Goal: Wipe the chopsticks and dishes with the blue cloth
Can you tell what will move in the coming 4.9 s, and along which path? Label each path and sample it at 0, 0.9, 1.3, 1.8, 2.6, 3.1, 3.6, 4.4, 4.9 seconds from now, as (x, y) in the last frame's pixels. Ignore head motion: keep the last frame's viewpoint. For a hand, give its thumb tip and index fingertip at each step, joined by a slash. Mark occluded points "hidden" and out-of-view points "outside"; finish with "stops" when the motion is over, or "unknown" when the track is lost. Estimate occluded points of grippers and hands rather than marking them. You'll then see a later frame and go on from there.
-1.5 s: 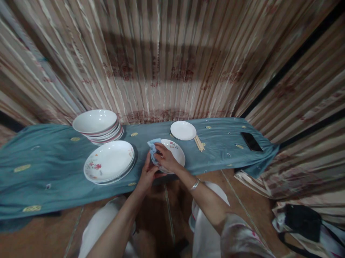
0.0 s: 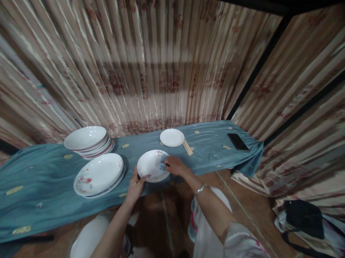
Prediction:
small white floral dish: (154, 166) (154, 163) (153, 158) (151, 154) (144, 156) (143, 157) (142, 161) (149, 165) (149, 164)
blue cloth: (163, 164) (171, 147) (169, 145) (141, 151) (151, 146) (154, 153) (154, 155) (161, 160) (160, 170)
left hand: (146, 174)/(139, 163) (159, 176)/(164, 174) (150, 162)/(151, 163) (143, 161)/(143, 159) (138, 159)/(138, 159) (135, 162)/(134, 160) (131, 163)/(132, 158) (136, 164)/(140, 160) (135, 163)/(138, 159)
right hand: (167, 167)/(164, 168) (172, 147)/(170, 150) (170, 145)/(167, 145) (144, 162)/(138, 152) (154, 146)/(152, 139) (156, 149)/(153, 146) (157, 152)/(155, 148) (164, 162)/(162, 156) (163, 174)/(162, 162)

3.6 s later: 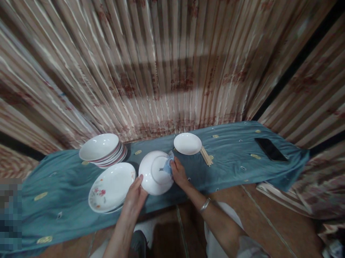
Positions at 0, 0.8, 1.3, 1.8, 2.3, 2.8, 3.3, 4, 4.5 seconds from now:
small white floral dish: (156, 173) (164, 176) (163, 176) (163, 174) (167, 170) (172, 170) (166, 176) (164, 174) (163, 175)
blue cloth: (169, 164) (177, 171) (176, 183) (170, 188) (158, 182) (156, 174) (167, 167) (172, 167) (170, 172)
left hand: (144, 176)/(145, 169) (150, 176)/(153, 170) (149, 175)/(152, 169) (151, 173)/(155, 167) (149, 173)/(154, 168) (148, 172)/(159, 167) (155, 173)/(160, 167) (151, 175)/(155, 167) (150, 175)/(154, 168)
right hand: (172, 161)/(170, 156) (179, 173)/(177, 166) (179, 187)/(178, 173) (176, 200)/(169, 185) (162, 197)/(154, 187) (158, 184)/(153, 171) (169, 166)/(166, 155) (176, 167)/(173, 155) (173, 174)/(172, 160)

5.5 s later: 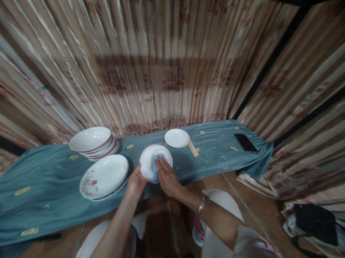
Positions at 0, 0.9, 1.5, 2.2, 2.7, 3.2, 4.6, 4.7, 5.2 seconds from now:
blue cloth: (156, 166) (157, 155) (165, 153) (164, 160) (165, 170) (161, 176) (145, 167) (146, 166) (151, 159)
left hand: (142, 163)/(146, 157) (149, 162)/(153, 159) (146, 162)/(151, 158) (142, 163)/(146, 160) (141, 165)/(144, 160) (140, 166)/(145, 161) (143, 163)/(145, 162) (144, 163)/(145, 162) (146, 164)/(149, 163)
right hand: (159, 173)/(155, 161) (160, 157)/(157, 147) (169, 151)/(167, 144) (164, 164)/(168, 154) (165, 176)/(168, 162) (166, 184)/(160, 172) (148, 170)/(142, 161) (150, 168)/(143, 159) (155, 161)/(151, 154)

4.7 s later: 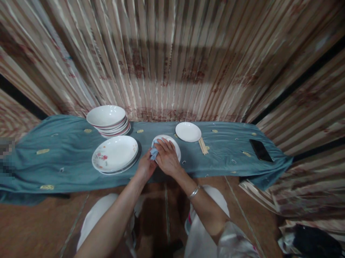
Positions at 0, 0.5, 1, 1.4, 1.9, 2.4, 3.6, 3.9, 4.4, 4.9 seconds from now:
blue cloth: (155, 152) (160, 145) (167, 149) (157, 157) (161, 148) (171, 141) (174, 164) (169, 166) (163, 158) (163, 156)
left hand: (153, 148)/(155, 148) (154, 150)/(158, 150) (153, 151)/(157, 149) (153, 151)/(155, 151) (160, 150)/(161, 148) (160, 151)/(159, 149) (158, 149)/(157, 148) (158, 148)/(159, 147) (161, 149)/(161, 148) (165, 153)/(166, 149)
right hand: (158, 155)/(153, 145) (164, 149)/(161, 141) (171, 153)/(166, 145) (163, 163)/(155, 153) (165, 152)/(159, 143) (174, 145)/(171, 137) (176, 163)/(177, 154) (170, 166)/(172, 154) (166, 163)/(164, 150) (167, 158)/(161, 148)

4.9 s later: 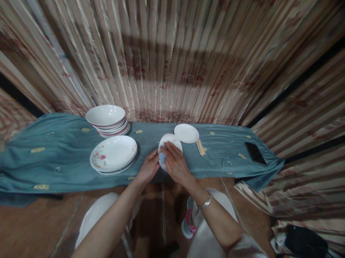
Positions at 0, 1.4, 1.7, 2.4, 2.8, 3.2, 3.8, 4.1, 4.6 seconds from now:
blue cloth: (162, 156) (180, 151) (181, 158) (159, 158) (159, 152) (174, 147) (181, 154) (183, 147) (187, 147)
left hand: (164, 154)/(166, 149) (162, 152)/(164, 150) (160, 150)/(159, 149) (155, 147)/(158, 149) (155, 147)/(159, 149) (168, 155)/(167, 150) (174, 161)/(179, 154) (170, 163)/(176, 156) (168, 171)/(177, 168)
right hand: (167, 158)/(161, 148) (183, 148)/(179, 152) (183, 154)/(178, 156) (161, 163)/(163, 151) (162, 153)/(162, 143) (176, 144)/(172, 142) (180, 147)/(176, 144) (182, 147)/(178, 146) (189, 146)/(187, 140)

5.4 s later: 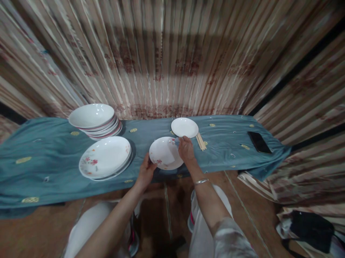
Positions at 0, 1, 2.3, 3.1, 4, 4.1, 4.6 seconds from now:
small white floral dish: (167, 153) (167, 153) (168, 152) (168, 153) (168, 153) (168, 152) (176, 143)
blue cloth: (178, 143) (159, 141) (176, 163) (183, 144) (190, 162) (190, 162) (197, 155)
left hand: (158, 163)/(153, 150) (157, 164)/(154, 151) (154, 159)/(150, 152) (155, 158)/(151, 152) (155, 157)/(152, 151) (156, 157)/(152, 151) (165, 146)/(161, 141)
right hand: (179, 141)/(175, 139) (162, 145)/(155, 140) (179, 165)/(171, 165) (186, 145)/(181, 142) (188, 153)/(185, 155) (188, 153)/(185, 155) (196, 145)/(192, 146)

